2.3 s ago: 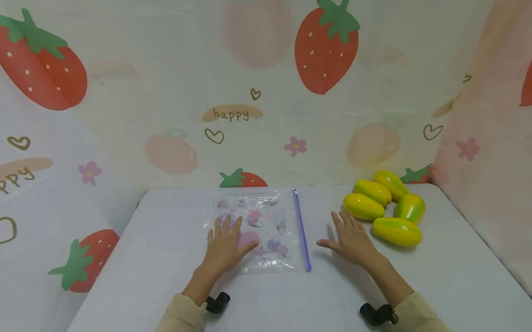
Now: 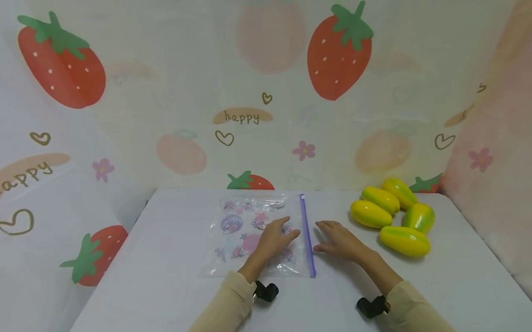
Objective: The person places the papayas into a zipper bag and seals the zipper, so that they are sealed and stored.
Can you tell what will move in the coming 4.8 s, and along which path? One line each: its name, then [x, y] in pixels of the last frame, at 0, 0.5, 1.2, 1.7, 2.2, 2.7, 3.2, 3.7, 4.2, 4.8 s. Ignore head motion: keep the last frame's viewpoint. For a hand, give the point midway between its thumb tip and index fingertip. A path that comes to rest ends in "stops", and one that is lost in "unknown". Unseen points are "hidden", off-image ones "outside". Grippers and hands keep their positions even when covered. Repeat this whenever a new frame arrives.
left hand: [289, 220] [296, 220] [299, 224] [297, 225] [297, 228] [296, 229] [295, 226] [292, 229] stops

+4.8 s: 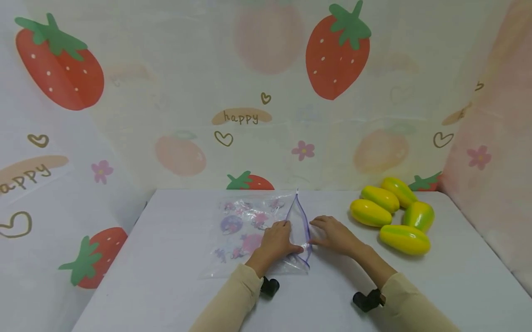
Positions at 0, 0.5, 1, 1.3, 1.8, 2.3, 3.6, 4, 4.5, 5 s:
yellow-green papaya: [371, 213] [371, 213] [371, 213] [371, 213] [370, 212] [368, 212] [359, 211] [351, 211] [341, 210] [326, 211]
right hand: [304, 227] [325, 209] [345, 202] [350, 204] [352, 207] [352, 207] [345, 202] [339, 201] [330, 199] [318, 199]

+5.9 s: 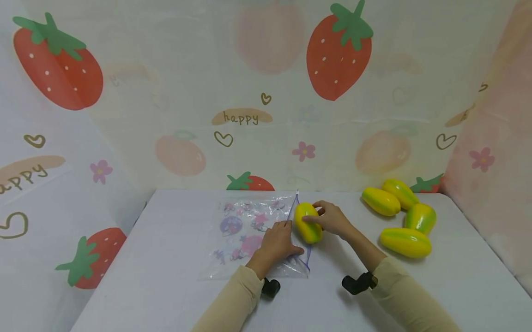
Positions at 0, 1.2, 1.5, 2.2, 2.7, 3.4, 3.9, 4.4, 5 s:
yellow-green papaya: [308, 223] [305, 224] [305, 224] [305, 224] [304, 225] [304, 221] [302, 223] [298, 221] [293, 215]
left hand: [291, 232] [288, 228] [286, 225] [287, 228] [288, 227] [289, 219] stops

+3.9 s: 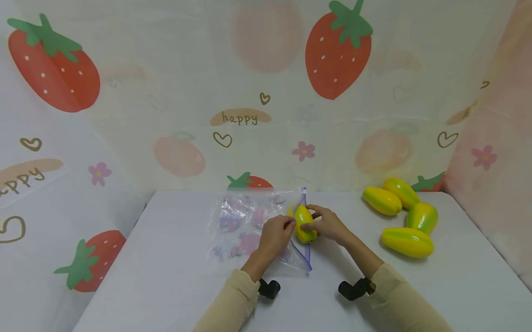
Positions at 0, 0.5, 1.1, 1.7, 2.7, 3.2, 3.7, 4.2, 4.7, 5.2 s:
yellow-green papaya: [303, 223] [299, 221] [294, 215] [292, 215] [284, 215] stops
right hand: [298, 212] [298, 212] [295, 209] [294, 210] [294, 212] [307, 208] [328, 206] [353, 209] [373, 217] [386, 223]

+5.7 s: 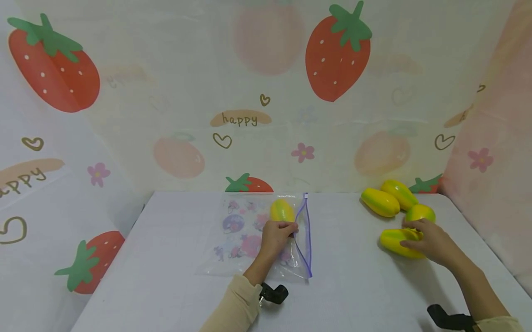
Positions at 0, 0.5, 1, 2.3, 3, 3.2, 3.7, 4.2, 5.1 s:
yellow-green papaya: [405, 243] [405, 243] [404, 243] [403, 242] [398, 242] [394, 240] [381, 237] [367, 231] [341, 224]
right hand: [387, 230] [388, 235] [388, 237] [388, 236] [384, 234] [380, 233] [369, 229] [356, 222] [334, 215]

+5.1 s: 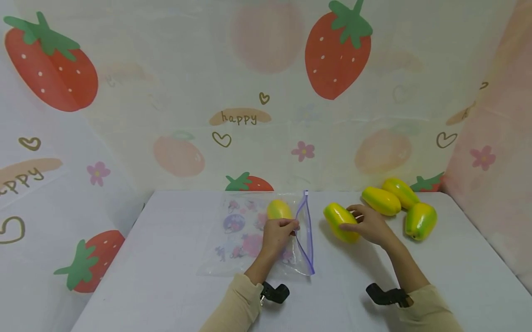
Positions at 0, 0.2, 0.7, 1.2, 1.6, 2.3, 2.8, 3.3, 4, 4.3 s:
yellow-green papaya: [342, 223] [337, 223] [327, 223] [315, 223] [309, 220] [301, 218] [293, 215] stops
right hand: [334, 215] [330, 214] [320, 213] [307, 213] [304, 210] [300, 215] [297, 212] [295, 210] [299, 211] [300, 210]

